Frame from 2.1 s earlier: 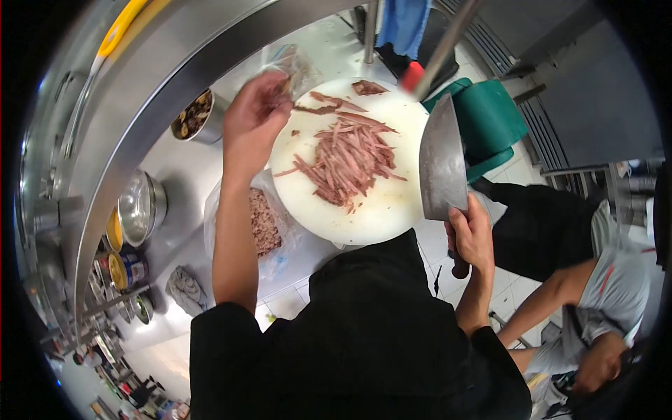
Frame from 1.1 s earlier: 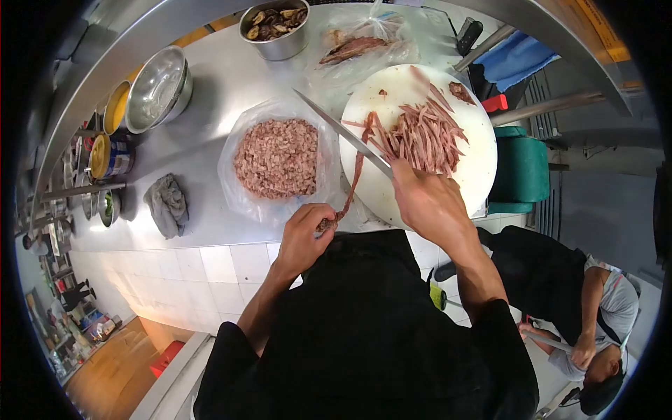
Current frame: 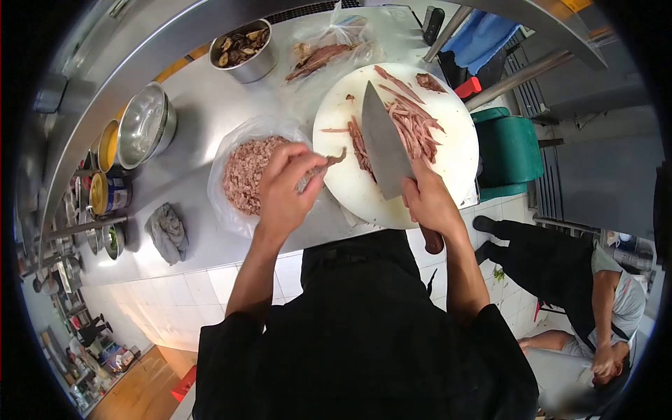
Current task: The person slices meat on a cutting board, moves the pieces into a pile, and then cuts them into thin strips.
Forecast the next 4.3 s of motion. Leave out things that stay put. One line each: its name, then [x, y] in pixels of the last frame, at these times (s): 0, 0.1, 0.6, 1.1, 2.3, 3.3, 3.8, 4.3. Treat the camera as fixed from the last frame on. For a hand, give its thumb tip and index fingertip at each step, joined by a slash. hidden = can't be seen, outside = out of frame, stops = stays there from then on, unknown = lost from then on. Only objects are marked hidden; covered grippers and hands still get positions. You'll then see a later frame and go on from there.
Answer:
steel cleaver with dark handle: [390, 155] [397, 157] [331, 159] [383, 153] [375, 167] [354, 161] [353, 161] [351, 152]
long dark strip of meat: [329, 162] [331, 173] [325, 193] [336, 163] [349, 174] stops
left hand: [317, 173]/[322, 159] [313, 191]/[319, 177] [311, 212]/[308, 204] [328, 177]/[326, 168] [338, 180]/[344, 172] stops
right hand: [406, 181]/[409, 176] [413, 186]/[417, 180] [365, 187]/[367, 180] [401, 177]/[407, 170] [398, 196]/[403, 186] [389, 205]/[390, 192] [386, 200]/[389, 190] [381, 188]/[386, 179]

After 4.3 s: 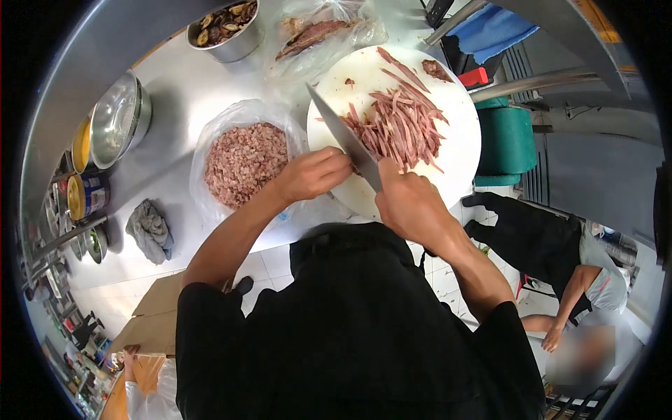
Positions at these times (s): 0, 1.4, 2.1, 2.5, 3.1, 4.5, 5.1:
steel cleaver with dark handle: [355, 149] [428, 146] [416, 152] [405, 155] [364, 142] [342, 140] [349, 143]
long dark strip of meat: [354, 169] [367, 165] [363, 165] [353, 161] [345, 166] stops
left hand: [335, 178]/[345, 168] [347, 173]/[364, 164] [342, 175]/[357, 160] [341, 198]/[348, 172] [329, 180]/[335, 170] [292, 189]/[290, 183] [293, 174]/[293, 169]
right hand: [387, 190]/[393, 181] [444, 184]/[448, 183] [435, 192]/[440, 187] [426, 197]/[434, 191] [388, 193]/[396, 183] [367, 171]/[374, 162] [380, 193]/[385, 182]

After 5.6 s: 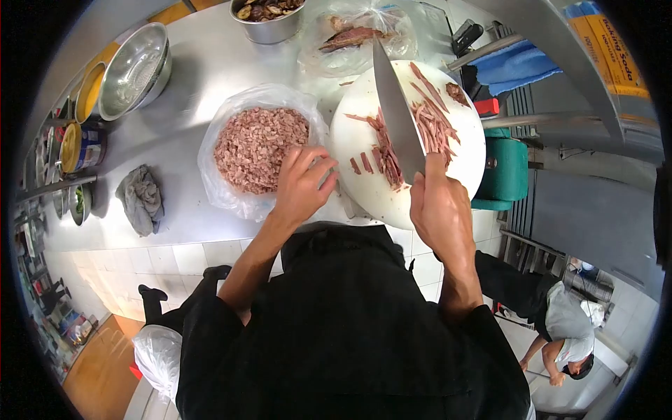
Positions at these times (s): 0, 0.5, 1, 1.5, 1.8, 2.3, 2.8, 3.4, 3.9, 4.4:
steel cleaver with dark handle: [402, 131] [399, 132] [382, 134] [396, 127] [479, 153] [492, 174] [502, 200] [502, 209] [451, 180] [419, 153]
small dark chunk of meat: [457, 93] [457, 93] [457, 93] [457, 93] [457, 93] [457, 93] [457, 93] [472, 103] [397, 14] [378, 137]
left hand: [332, 174]/[334, 164] [341, 176]/[342, 165] [340, 171]/[339, 164] [342, 189]/[339, 178] [369, 166]/[372, 155] [384, 169]/[382, 161] [434, 94]/[442, 89] [459, 103]/[465, 110] [399, 23]/[397, 11] [380, 149]/[377, 118]
right hand: [418, 180]/[427, 174] [414, 172]/[420, 163] [408, 168]/[416, 162] [416, 156]/[424, 153] [484, 183]/[482, 187] [492, 205]/[489, 201] [493, 230]/[493, 220] [493, 236]/[493, 228] [453, 222]/[452, 209] [437, 182]/[439, 170]

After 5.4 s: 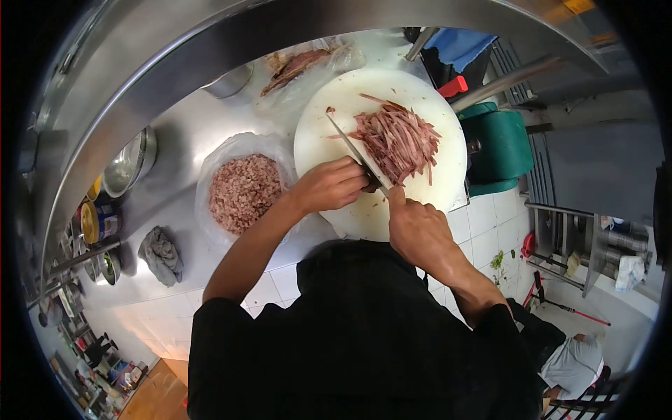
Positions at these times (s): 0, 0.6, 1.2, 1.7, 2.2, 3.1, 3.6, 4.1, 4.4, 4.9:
steel cleaver with dark handle: [365, 166] [364, 163] [361, 164] [361, 156] [368, 176] [371, 154] [375, 184] [369, 158] [375, 169] [362, 174]
left hand: [355, 187]/[365, 182] [352, 185]/[358, 181] [351, 190]/[355, 183] [352, 189]/[356, 183] [350, 191]/[353, 184] [351, 187]/[355, 182] [350, 188]/[357, 182] [352, 189]/[357, 182] [345, 187]/[352, 181] [344, 188]/[350, 181]
right hand: [400, 216]/[401, 204] [399, 203]/[400, 192] [400, 202]/[400, 192] [390, 192]/[395, 181] [406, 216]/[406, 201] [390, 187]/[397, 176] [407, 222]/[409, 205] [391, 195]/[397, 185] [405, 208]/[410, 193] [393, 209]/[396, 193]

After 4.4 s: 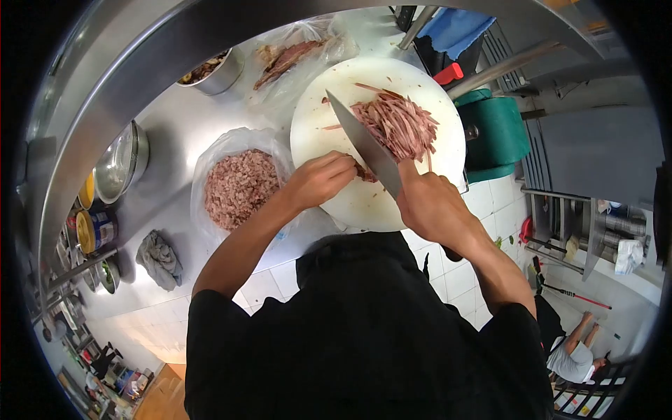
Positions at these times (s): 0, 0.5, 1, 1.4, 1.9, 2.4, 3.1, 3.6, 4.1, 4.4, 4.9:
steel cleaver with dark handle: [376, 157] [362, 164] [356, 158] [366, 153] [452, 163] [446, 172] [442, 160] [405, 158] [372, 136] [355, 136] [361, 133]
small dark chunk of meat: [363, 172] [361, 174] [359, 173] [360, 176] [374, 173] [376, 173] [380, 156] [366, 166] [362, 166] stops
left hand: [344, 178]/[351, 171] [343, 179]/[350, 172] [343, 177]/[349, 170] [345, 178]/[349, 172] [355, 174]/[376, 161] [363, 172]/[380, 165] [378, 204]/[381, 160] [345, 183]/[355, 172] stops
right hand: [407, 196]/[412, 180] [396, 198]/[398, 182] [390, 193]/[394, 180] [388, 193]/[395, 182] [460, 197]/[455, 186] [452, 205]/[457, 208] [450, 192]/[455, 193] [426, 200]/[432, 192] [399, 166]/[402, 157] [385, 168]/[391, 160] [385, 171]/[392, 162]

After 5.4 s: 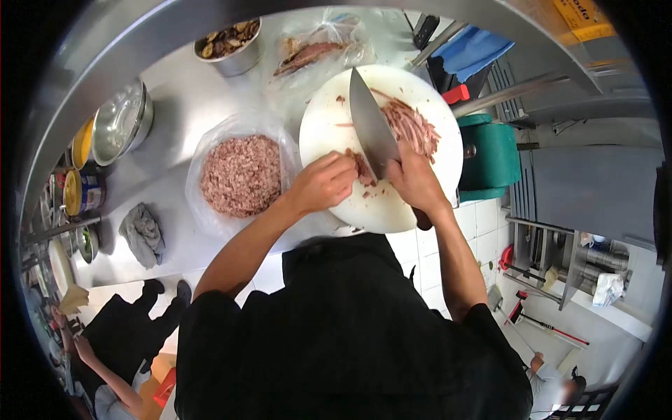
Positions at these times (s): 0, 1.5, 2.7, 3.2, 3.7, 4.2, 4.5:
steel cleaver with dark handle: [377, 139] [421, 137] [382, 144] [398, 128] [355, 139] [426, 118] [456, 145]
left hand: [347, 183]/[353, 174] [355, 181]/[360, 174] [318, 172]/[327, 165] [348, 166]/[351, 157] [289, 175]/[282, 169] [333, 195]/[325, 186] [376, 187]/[370, 176]
right hand: [394, 162]/[400, 157] [434, 172]/[441, 168] [393, 186]/[402, 176] [412, 161]/[418, 151] [379, 177]/[382, 169] [438, 157]/[445, 152] [460, 179]/[463, 181]

